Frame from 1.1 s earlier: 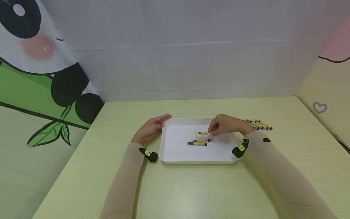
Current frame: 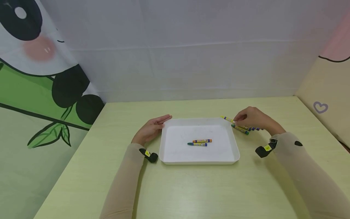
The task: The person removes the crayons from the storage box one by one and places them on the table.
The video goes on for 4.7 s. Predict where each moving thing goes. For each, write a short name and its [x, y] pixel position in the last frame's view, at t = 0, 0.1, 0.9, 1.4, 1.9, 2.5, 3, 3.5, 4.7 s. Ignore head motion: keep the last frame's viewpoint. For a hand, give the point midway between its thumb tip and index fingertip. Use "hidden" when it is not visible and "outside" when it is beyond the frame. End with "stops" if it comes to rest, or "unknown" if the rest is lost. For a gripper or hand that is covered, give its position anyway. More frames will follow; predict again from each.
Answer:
yellow crayon: [230, 120] [232, 121] [238, 126] [239, 125] [239, 126] [238, 122] stops
right hand: [229, 123] [231, 123] [236, 131] [237, 135] [237, 134] [232, 126] [223, 124] [209, 129] [203, 141]

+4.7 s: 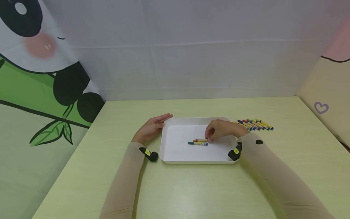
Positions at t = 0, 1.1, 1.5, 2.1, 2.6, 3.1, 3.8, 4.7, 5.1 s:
orange crayon: [202, 141] [206, 130] [213, 124] [226, 117] [236, 118] [240, 120] [243, 119] [244, 126] [245, 126]
right hand: [204, 140] [208, 131] [215, 125] [228, 120] [236, 121] [240, 123] [243, 123] [245, 128] [245, 127]

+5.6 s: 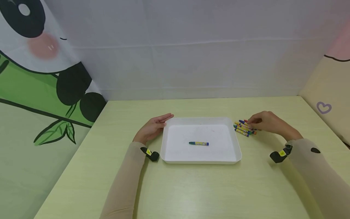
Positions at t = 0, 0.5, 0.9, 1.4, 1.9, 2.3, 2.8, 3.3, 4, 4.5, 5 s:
teal crayon: [199, 144] [199, 144] [199, 144] [199, 144] [199, 144] [200, 142] [200, 142] [202, 139] [210, 130] [219, 126] [228, 126]
right hand: [242, 125] [232, 120] [220, 123] [205, 130] [201, 138] [200, 141] [201, 141] [202, 138] [210, 131] [220, 128] [229, 129]

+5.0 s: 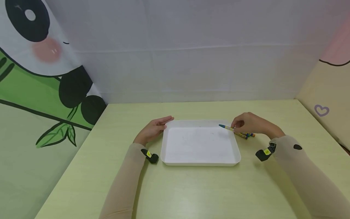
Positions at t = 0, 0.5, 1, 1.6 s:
teal crayon: [227, 128] [236, 130] [242, 133] hidden
right hand: [228, 130] [237, 132] [243, 137] unknown

